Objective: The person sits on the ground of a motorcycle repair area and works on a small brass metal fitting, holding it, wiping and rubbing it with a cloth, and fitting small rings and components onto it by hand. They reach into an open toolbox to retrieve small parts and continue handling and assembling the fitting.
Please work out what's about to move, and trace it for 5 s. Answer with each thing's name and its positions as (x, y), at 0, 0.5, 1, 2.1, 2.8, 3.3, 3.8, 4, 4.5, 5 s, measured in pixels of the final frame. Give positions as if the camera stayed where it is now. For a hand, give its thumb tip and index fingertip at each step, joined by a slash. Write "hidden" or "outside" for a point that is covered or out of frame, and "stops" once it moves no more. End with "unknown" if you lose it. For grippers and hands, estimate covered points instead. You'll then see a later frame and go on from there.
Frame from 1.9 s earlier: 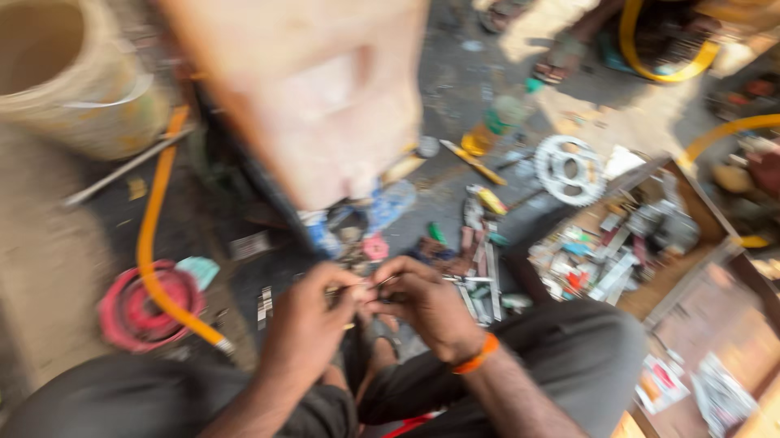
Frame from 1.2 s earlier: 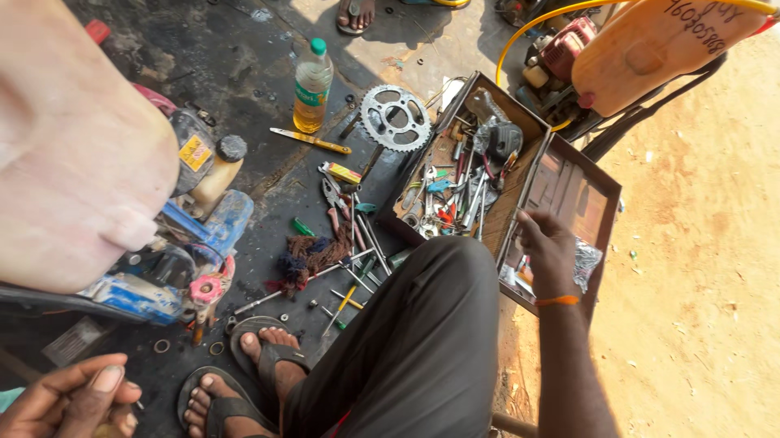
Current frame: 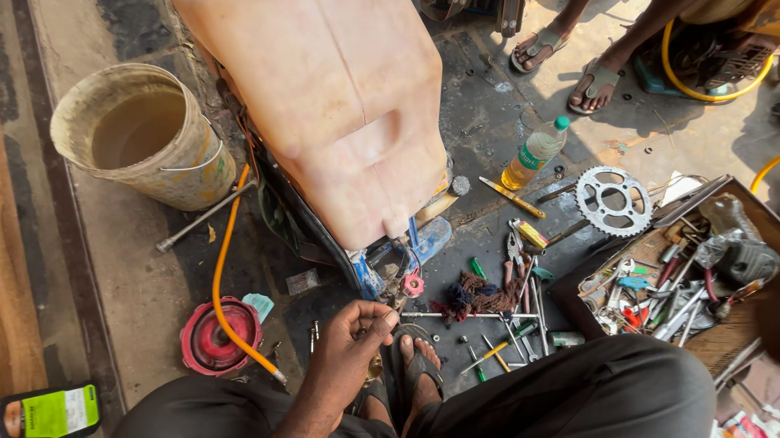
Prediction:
brass fitting body: (373, 367) hidden hidden (389, 366) (384, 362) (387, 366) (376, 352) (375, 353) (374, 357) (309, 374)
small dark metal bushing: hidden (411, 319) (424, 333) hidden (431, 312) hidden hidden hidden hidden hidden
left hand: (393, 316)/(393, 319) (415, 335)/(414, 295) (412, 322)/(405, 323) (409, 325)/(412, 333) (404, 318)/(412, 326) (407, 323)/(412, 332) (395, 312)/(391, 318) (417, 338)/(408, 337) (397, 320)/(394, 321) (314, 319)/(323, 309)
right hand: (680, 238)/(634, 226) (447, 330)/(420, 300) (435, 331)/(423, 314) (416, 343)/(411, 316) (442, 322)/(431, 303) (410, 347)/(414, 314) (436, 314)/(423, 305) (436, 307)/(406, 318) (436, 310)/(424, 327) (473, 323)/(475, 348)

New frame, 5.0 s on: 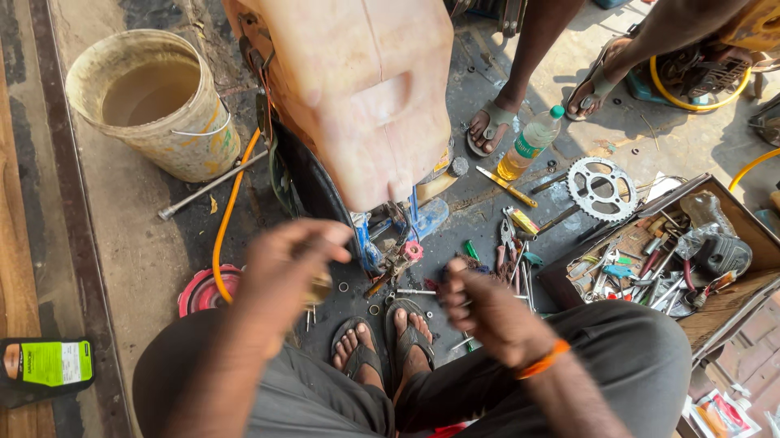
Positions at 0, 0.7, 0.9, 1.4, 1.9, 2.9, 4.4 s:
brass fitting body: (318, 288) (331, 327) (334, 336) (340, 353) (119, 154) (287, 212) (372, 268)
small oval metal flange: hidden (391, 303) (391, 303) (391, 303) (391, 303) hidden (409, 255)
small dark metal bushing: hidden hidden hidden hidden (393, 308) (369, 306) hidden
left hand: (326, 237)/(333, 234) (248, 307)/(261, 319) (251, 311)/(262, 323) (248, 295)/(253, 302) (98, 147)/(135, 157) (267, 165)/(277, 192) (383, 217)/(402, 230)
right hand: (468, 265)/(469, 286) outside outside (626, 215)/(612, 230) (390, 322)/(379, 315) (377, 286)/(365, 274) (460, 320)/(465, 319)

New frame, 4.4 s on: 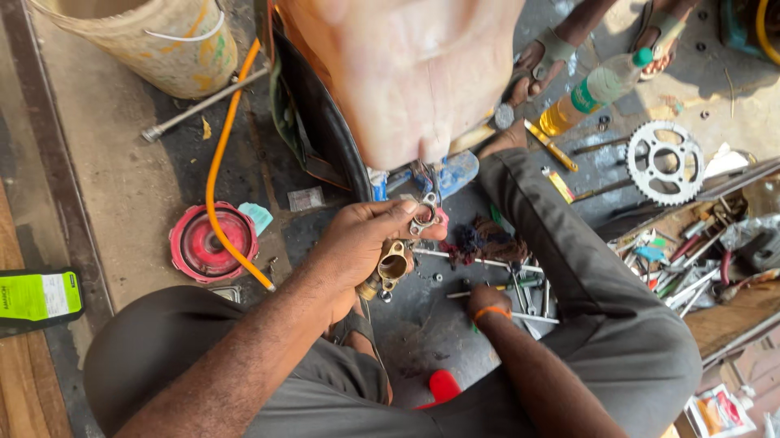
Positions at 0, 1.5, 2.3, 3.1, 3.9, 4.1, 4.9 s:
brass fitting body: (391, 265) (402, 282) (412, 285) (415, 283) (424, 279) (424, 283) (429, 284)
small oval metal flange: (425, 214) (436, 249) (440, 241) (442, 244) (444, 240) (448, 241) (455, 237)
left hand: (411, 204)/(433, 219) (429, 245)/(429, 256) (433, 239)/(441, 236) (427, 226)/(444, 236) (432, 227)/(445, 242) (434, 228)/(448, 241) (437, 230)/(451, 239)
right hand: (473, 297)/(478, 295) (433, 266)/(440, 239) (470, 261)/(447, 266) (456, 255)/(440, 278) (454, 247)/(441, 269) (454, 253)/(443, 276) (451, 245)/(437, 260)

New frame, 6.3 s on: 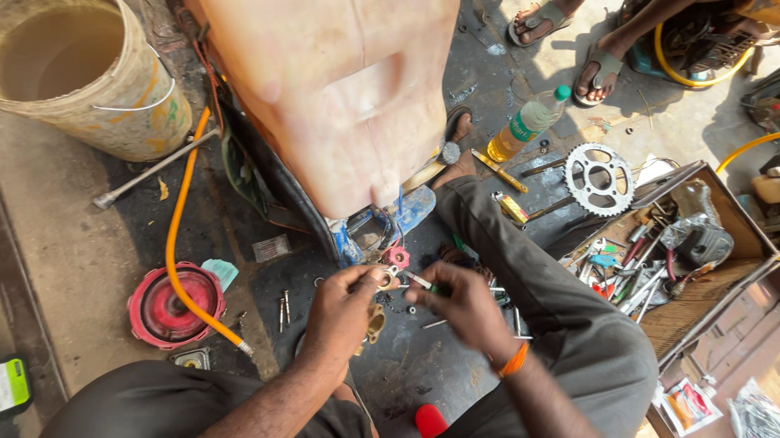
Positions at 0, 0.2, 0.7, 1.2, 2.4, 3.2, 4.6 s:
brass fitting body: (374, 322) (369, 319) (366, 301) (364, 301) hidden (372, 326) (446, 354)
small oval metal flange: (386, 279) (384, 276) (383, 263) (383, 261) hidden (398, 287) hidden
red and navy rag: (457, 262) (457, 262) (457, 262) (457, 262) (457, 262) (437, 262) (469, 286)
small green screwdriver: (424, 283) (424, 300) (423, 334) (422, 360) stops
left hand: (379, 275)/(390, 278) (377, 270)/(383, 277) (377, 255)/(381, 264) (376, 260)/(382, 266) (378, 277)/(375, 279) (390, 288)/(392, 288) (456, 299)/(461, 302)
right hand: (413, 293)/(419, 288) (480, 186)/(481, 195) (441, 255)/(440, 252) (412, 285)/(410, 261) (377, 319)/(380, 318) (455, 234)/(460, 235) (455, 281)/(447, 267)

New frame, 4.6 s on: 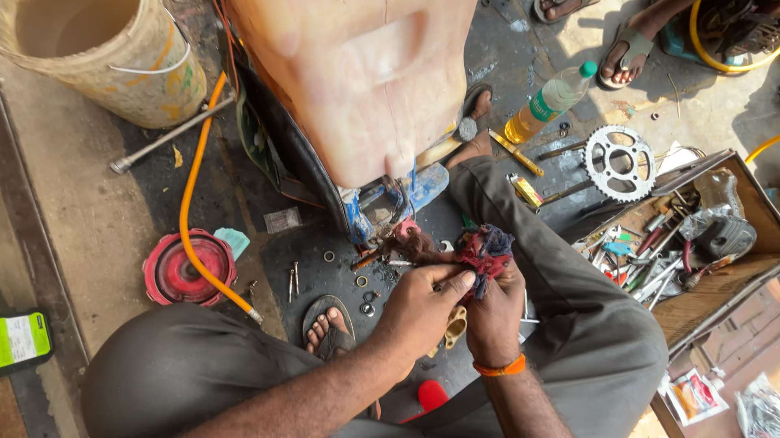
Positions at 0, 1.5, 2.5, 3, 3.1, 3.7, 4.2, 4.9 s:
brass fitting body: (455, 326) (426, 310) (419, 320) (427, 335) (430, 331) (421, 317) (424, 310) (122, 248)
small oval metal flange: hidden (448, 260) hidden hidden hidden hidden (457, 269) (189, 203)
red and navy rag: (483, 255) (479, 274) (471, 293) (475, 295) (478, 293) (465, 293) (482, 297) (508, 282)
left hand: (467, 272)/(471, 276) (447, 260)/(434, 279) (448, 274)/(439, 286) (461, 296)/(459, 300) (460, 298)/(454, 301) (446, 283)/(444, 287) (452, 265)/(451, 279) (172, 202)/(184, 205)
right hand: (466, 255)/(459, 241) (488, 271)/(472, 281) (476, 300)/(465, 283) (468, 282)/(461, 278) (475, 278)/(469, 275) (461, 292)/(455, 278) (491, 281)/(478, 274) (544, 257)/(529, 253)

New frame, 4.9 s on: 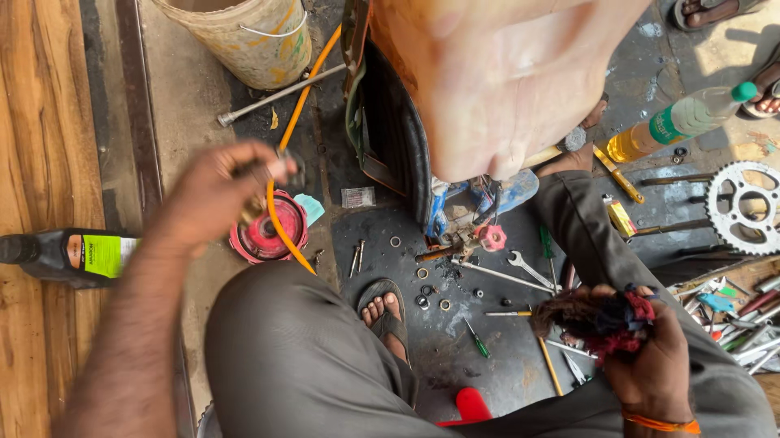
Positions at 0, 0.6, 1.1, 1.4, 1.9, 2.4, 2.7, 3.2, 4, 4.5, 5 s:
brass fitting body: (252, 207) (315, 244) (345, 261) (342, 270) (346, 286) (350, 302) (353, 312) stops
small oval metal flange: (288, 168) (385, 265) stops
red and navy rag: (603, 319) (513, 290) (464, 270) (447, 275) (533, 321) (591, 348) (555, 302) (557, 322) (572, 325) (546, 350) (573, 337)
small brass ring: (422, 273) (422, 273) (449, 281) (470, 287) (514, 301) (515, 295) hidden hidden hidden hidden (538, 363)
left hand: (285, 166)/(293, 171) (405, 240)/(396, 238) (375, 256)/(364, 247) (374, 269)/(365, 249) (287, 202)/(290, 195) (525, 300)/(526, 314) (507, 298)/(515, 306) (516, 338)/(511, 352) (518, 303)/(528, 314) (510, 317)/(518, 332) (541, 357)/(541, 370)
right hand: (648, 300)/(629, 292) (497, 296)/(495, 287) (410, 264)/(422, 243) (421, 270)/(429, 261) (516, 319)/(517, 293) (590, 340)/(599, 276) (577, 302)/(561, 256) (541, 329)/(539, 305) (571, 330)/(568, 289) (514, 355)/(529, 323) (570, 321)/(555, 309)

